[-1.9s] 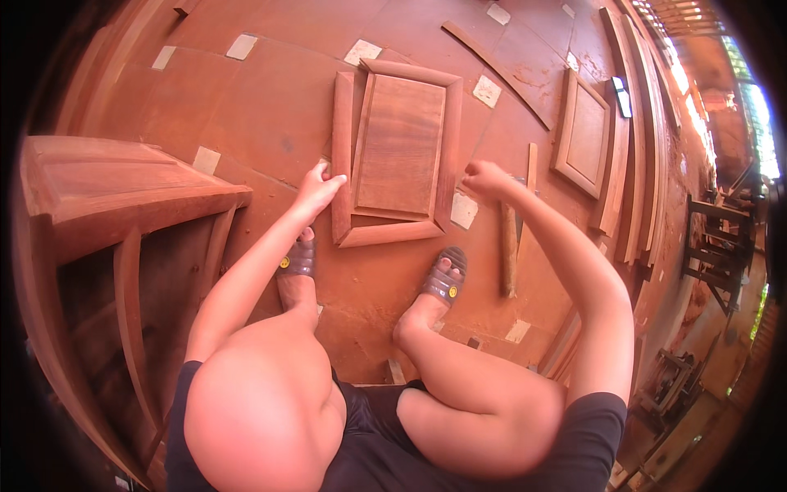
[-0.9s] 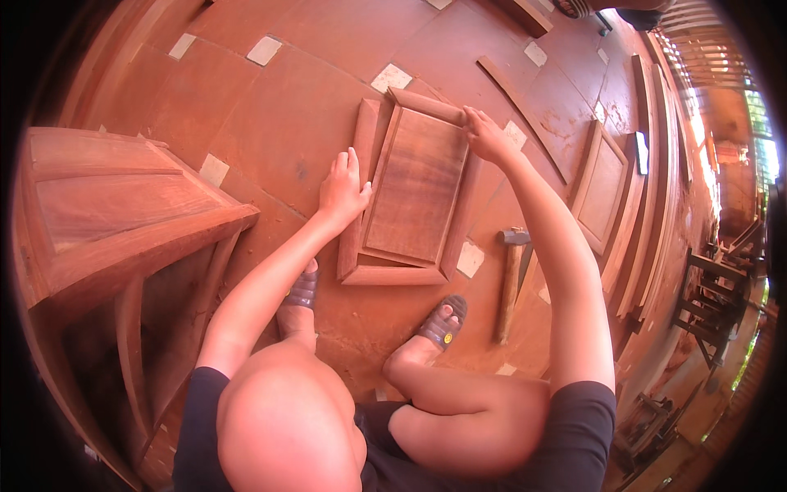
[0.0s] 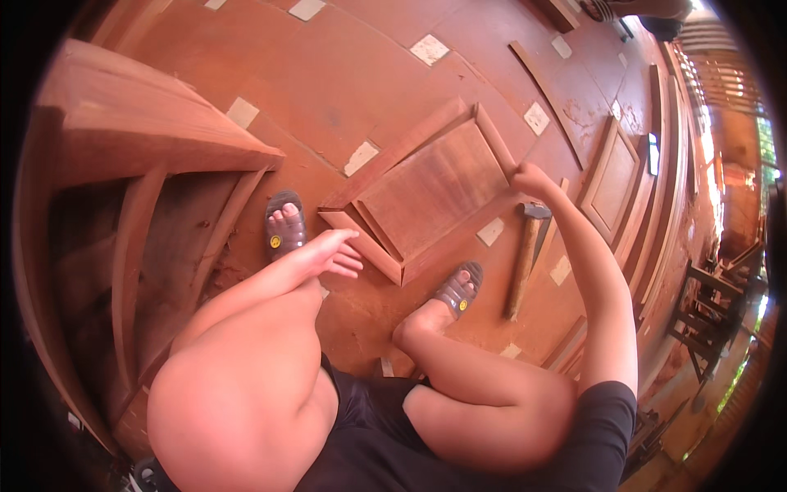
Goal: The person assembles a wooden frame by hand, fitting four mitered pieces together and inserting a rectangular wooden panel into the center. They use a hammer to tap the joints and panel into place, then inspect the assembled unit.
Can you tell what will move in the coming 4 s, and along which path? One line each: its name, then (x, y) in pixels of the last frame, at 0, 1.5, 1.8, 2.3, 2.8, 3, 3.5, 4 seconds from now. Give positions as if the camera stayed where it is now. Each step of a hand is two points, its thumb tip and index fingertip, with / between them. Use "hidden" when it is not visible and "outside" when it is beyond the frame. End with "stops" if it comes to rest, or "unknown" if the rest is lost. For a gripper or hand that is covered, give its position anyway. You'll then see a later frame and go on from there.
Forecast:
rectangular wooden panel: (433, 188) (410, 200) (410, 200) (410, 200) (410, 200) (410, 200) (408, 197) (401, 209)
short mitered wooden frame piece: (497, 144) (489, 178) (489, 178) (489, 178) (489, 178) (489, 178) (483, 166) (477, 180)
long mitered wooden frame piece: (462, 236) (431, 248) (431, 248) (431, 248) (431, 248) (431, 248) (426, 245) (416, 256)
short mitered wooden frame piece: (366, 246) (334, 246) (334, 246) (334, 246) (334, 246) (334, 246) (336, 244) (326, 253)
left hand: (355, 235)/(349, 244) (314, 217)/(309, 182) (308, 200)/(301, 169) (307, 209)/(301, 178) (319, 189)/(315, 161) (324, 190)/(321, 163) (319, 190)/(318, 171) (343, 177)/(338, 163)
right hand: (512, 179)/(512, 177) (576, 404)/(576, 395) (365, 424)/(376, 416) (390, 397)/(391, 397) (624, 364)/(622, 350) (527, 170)/(530, 166) (473, 149)/(487, 164) (463, 155)/(481, 150)

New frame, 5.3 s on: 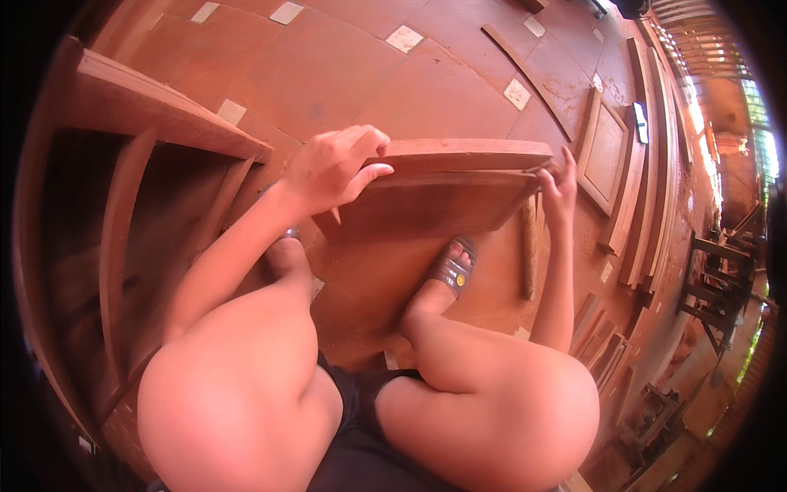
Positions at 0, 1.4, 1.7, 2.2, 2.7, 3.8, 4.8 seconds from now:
rectangular wooden panel: (430, 203) (453, 166) (457, 166) (454, 153) (439, 195) (414, 217) (400, 160)
long mitered wooden frame piece: (457, 153) (456, 101) (458, 97) (457, 76) (417, 121) (401, 156) hidden
short mitered wooden frame piece: (521, 199) (524, 231) (525, 231) (527, 210) (530, 237) (508, 261) hidden
long mitered wooden frame piece: (416, 231) (420, 182) (421, 184) (417, 187) (422, 253) (400, 267) (398, 175)
short mitered wooden frame piece: (330, 221) (355, 92) (359, 90) (350, 86) (325, 162) (298, 174) (285, 143)
left hand: (382, 168)/(374, 145) (344, 26)/(336, 14) (338, 63)/(348, 64) (343, 59)/(349, 64) (317, 117)/(318, 139) (302, 192)/(316, 199) (80, 146)/(235, 22)
right hand: (541, 174)/(560, 148) (555, 233)/(554, 218) (557, 232)/(555, 219) (555, 203)/(548, 194) (542, 189)/(526, 198) (511, 215)/(497, 224) (490, 212)/(508, 194)

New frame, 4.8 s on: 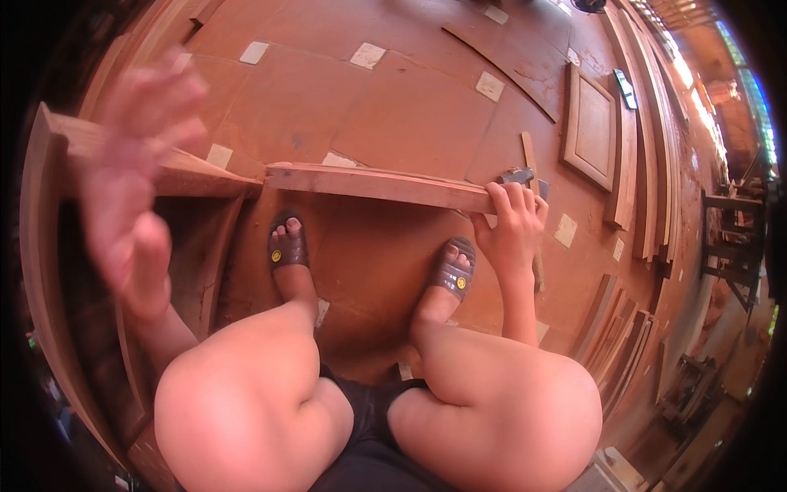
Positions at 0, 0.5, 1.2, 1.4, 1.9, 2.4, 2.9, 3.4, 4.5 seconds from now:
rectangular wooden panel: (381, 173) (388, 179) (414, 177) (400, 175) (400, 174) (403, 177) (416, 152) (395, 141) (406, 166)
long mitered wooden frame piece: hidden hidden hidden hidden hidden hidden (399, 176) (379, 195) (393, 200)
short mitered wooden frame piece: hidden hidden hidden hidden hidden hidden (509, 166) (491, 136) (503, 153)
long mitered wooden frame piece: (384, 188) (388, 198) (401, 193) (391, 191) (389, 191) (416, 161) (436, 119) (406, 89) (415, 123)
short mitered wooden frame piece: (268, 176) (282, 169) (292, 163) (282, 164) (283, 165) (298, 158) (314, 150) (290, 169) (306, 196)
hammer with wooden handle: (519, 178) (519, 178) (519, 178) (519, 178) (519, 178) (526, 206) (528, 218) (532, 251) (557, 197)
right hand: (477, 210)/(491, 189) (482, 222)/(488, 202) (483, 216)/(498, 195) (474, 214)/(489, 194) (478, 213)/(493, 192) (491, 187)/(515, 167) (517, 243)/(537, 238) (510, 269)/(525, 260) (523, 215)/(542, 205)

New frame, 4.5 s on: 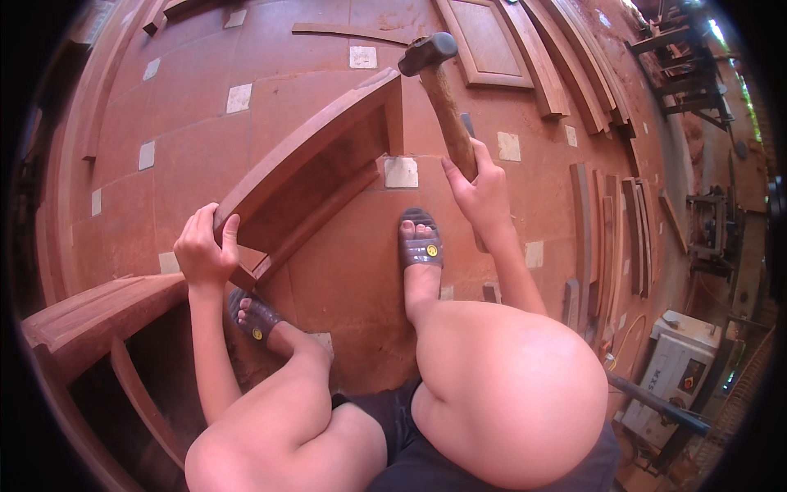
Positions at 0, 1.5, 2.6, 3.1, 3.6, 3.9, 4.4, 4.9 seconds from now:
rectangular wooden panel: (314, 182) (304, 174) (342, 222) (347, 209) (348, 198) (342, 192) (336, 201) (360, 212)
long mitered wooden frame piece: (320, 219) (325, 228) (405, 260) (422, 278) (424, 271) (434, 271) (569, 192) (524, 186)
short mitered wooden frame piece: (395, 116) (373, 106) (355, 134) (361, 123) (373, 118) (374, 114) (365, 118) (355, 127)
long mitered wooden frame piece: (299, 140) (273, 131) (280, 213) (291, 197) (292, 180) (284, 169) (281, 179) (296, 212)
short mitered wooden frame piece: (246, 262) (242, 263) (330, 337) (329, 335) (313, 312) (332, 346) (470, 181) (488, 129)
hammer with wooden handle: (454, 133) (460, 192) (453, 188) stops
left hand: (232, 213)/(216, 205) (221, 184)/(215, 192) (273, 243)/(284, 257) (287, 218)/(297, 235) (286, 193)/(292, 220) (275, 185)/(281, 210) (265, 208)/(275, 223) (293, 233)/(309, 249)
right hand: (446, 162)/(460, 142) (457, 210)/(463, 210) (396, 224)/(394, 225) (428, 236)/(422, 234) (414, 284)/(422, 239) (431, 272)/(427, 246) (609, 163)/(590, 157) (552, 194)/(540, 193)

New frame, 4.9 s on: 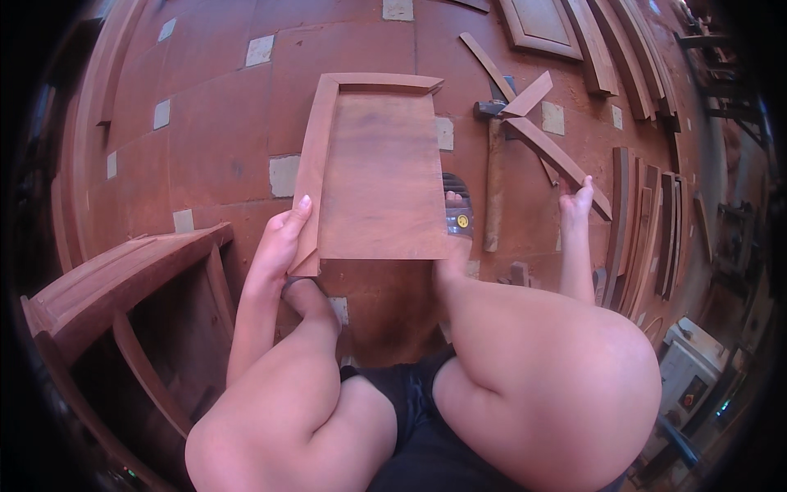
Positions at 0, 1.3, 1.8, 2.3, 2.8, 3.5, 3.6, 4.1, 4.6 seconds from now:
rectangular wooden panel: (382, 176) (428, 195) (428, 138) (402, 117) (391, 115) (407, 114) stops
long mitered wooden frame piece: (562, 162) (520, 164) stops
short mitered wooden frame piece: (381, 81) (320, 82) (322, 78) (326, 70) (329, 78) (421, 111) (438, 112) (476, 108) (518, 142)
long mitered wooden frame piece: (311, 172) (258, 179) (263, 188) (271, 195) (278, 194) (317, 204) (329, 201) (337, 213) (375, 243)
left hand: (306, 196)/(324, 213) (255, 203)/(267, 217) (255, 219)/(274, 232) (258, 237)/(288, 242) (281, 242)/(296, 240) (287, 275)/(300, 268) (295, 268)/(310, 265) (287, 292)/(303, 294) (298, 295)/(302, 288)
right hand: (590, 175)/(577, 171) (489, 225)/(481, 218) (468, 177)/(461, 172) (415, 168)/(420, 171) (404, 176)/(428, 190) (448, 104)/(451, 94) (460, 105)/(456, 100) (520, 80)/(519, 80) (543, 85)/(536, 88)

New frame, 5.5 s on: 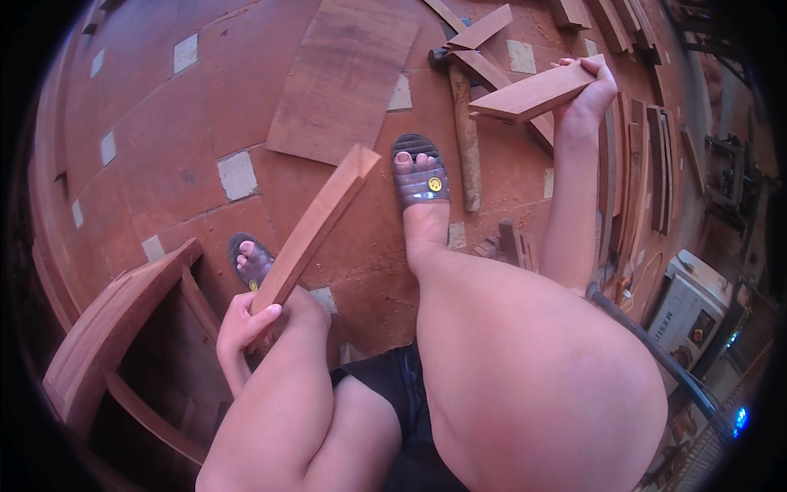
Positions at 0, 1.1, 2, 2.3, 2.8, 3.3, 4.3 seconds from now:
short mitered wooden frame piece: (539, 91) (477, 132) (431, 106) (421, 94) (410, 84) (410, 62) (416, 45)
long mitered wooden frame piece: (310, 234) (336, 238) (307, 201) (299, 195) (294, 187) (286, 166) (285, 156)
left hand: (277, 309)/(278, 307) (297, 324)/(286, 312) (288, 291)/(281, 295) (281, 284)/(274, 287) (281, 278)/(273, 280) (286, 264)/(265, 256) (289, 250)/(265, 242)
right hand: (584, 59)/(575, 58) (530, 104)/(525, 98) (485, 96)/(490, 80) (481, 83)/(481, 66) (471, 81)/(469, 63) (478, 79)/(476, 61) (483, 71)/(480, 41)

